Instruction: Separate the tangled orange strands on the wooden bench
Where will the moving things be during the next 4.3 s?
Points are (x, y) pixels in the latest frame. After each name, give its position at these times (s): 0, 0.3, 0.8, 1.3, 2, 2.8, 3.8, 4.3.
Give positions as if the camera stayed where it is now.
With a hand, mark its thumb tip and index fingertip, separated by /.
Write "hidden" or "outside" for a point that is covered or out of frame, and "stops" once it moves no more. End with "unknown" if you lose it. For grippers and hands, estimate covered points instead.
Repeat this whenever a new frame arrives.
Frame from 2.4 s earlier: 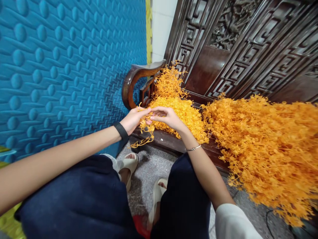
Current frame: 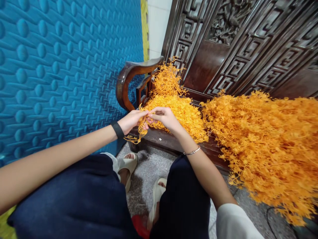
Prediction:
branched orange plastic strand: (142, 126) (139, 118) (143, 109) (144, 108) (141, 126) (142, 122) (141, 126) (142, 126)
left hand: (150, 112)/(152, 118) (150, 112)/(151, 118) (149, 107)/(150, 112) (150, 104)/(151, 109) (147, 109)/(152, 115) (152, 107)/(153, 112) (149, 109)/(151, 119) (146, 105)/(149, 111)
right hand: (148, 115)/(150, 116) (155, 107)/(155, 107) (154, 100)/(152, 100) (155, 97)/(153, 97) (172, 98)/(171, 97) (150, 112)/(151, 113) (181, 100)/(182, 101) (163, 103)/(163, 104)

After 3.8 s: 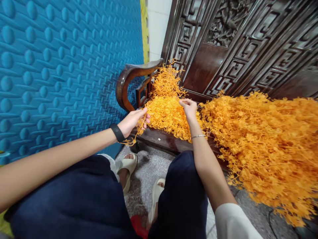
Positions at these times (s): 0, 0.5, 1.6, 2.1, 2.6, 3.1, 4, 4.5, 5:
branched orange plastic strand: (140, 126) (141, 126) (138, 129) (142, 130) (144, 124) (142, 117) (140, 121) (142, 125) (142, 123)
left hand: (148, 110)/(149, 119) (145, 106)/(148, 111) (147, 116)/(148, 118) (146, 110)/(148, 112) (151, 105)/(149, 107) (148, 102)/(145, 105) (142, 98)/(143, 107) (146, 102)/(144, 111) (149, 107)/(150, 105)
right hand: (180, 101)/(181, 102) (161, 104)/(162, 105) (182, 100)/(183, 99) (169, 104)/(169, 96) (150, 124)/(149, 123) (150, 113)/(150, 109) (149, 114)/(154, 114) (178, 97)/(181, 101) (172, 102)/(175, 99)

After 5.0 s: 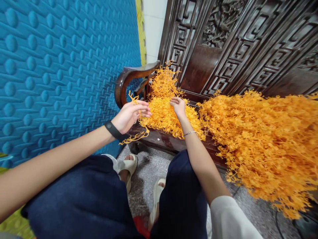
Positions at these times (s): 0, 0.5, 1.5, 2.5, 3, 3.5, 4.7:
branched orange plastic strand: (141, 123) (141, 121) (141, 111) (142, 108) (143, 112) (138, 115) (143, 117)
left hand: (147, 107)/(148, 105) (149, 106)/(149, 104) (144, 98)/(146, 101) (148, 99)/(148, 103) (150, 101)/(149, 106) (145, 93)/(140, 107) (117, 85)/(122, 93)
right hand: (170, 102)/(172, 99) (168, 103)/(170, 98) (146, 113)/(148, 114) (147, 112)/(151, 112) (147, 114)/(150, 113) (165, 103)/(167, 106) (155, 129)/(154, 128)

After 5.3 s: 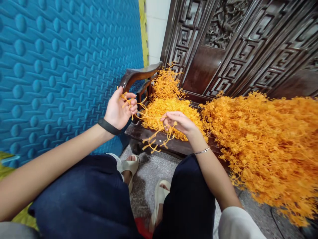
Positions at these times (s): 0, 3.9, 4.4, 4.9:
right hand: (166, 116)/(162, 122) (233, 216)/(223, 214) (234, 111)/(226, 112) (228, 105)/(230, 97)

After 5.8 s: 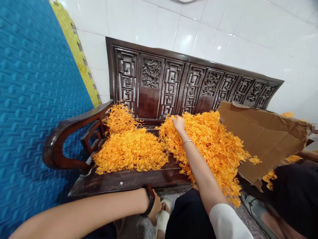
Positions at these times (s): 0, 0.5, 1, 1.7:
right hand: (173, 120)/(173, 118) (192, 108)/(191, 106) (189, 110)/(189, 110) (194, 119)/(196, 119)

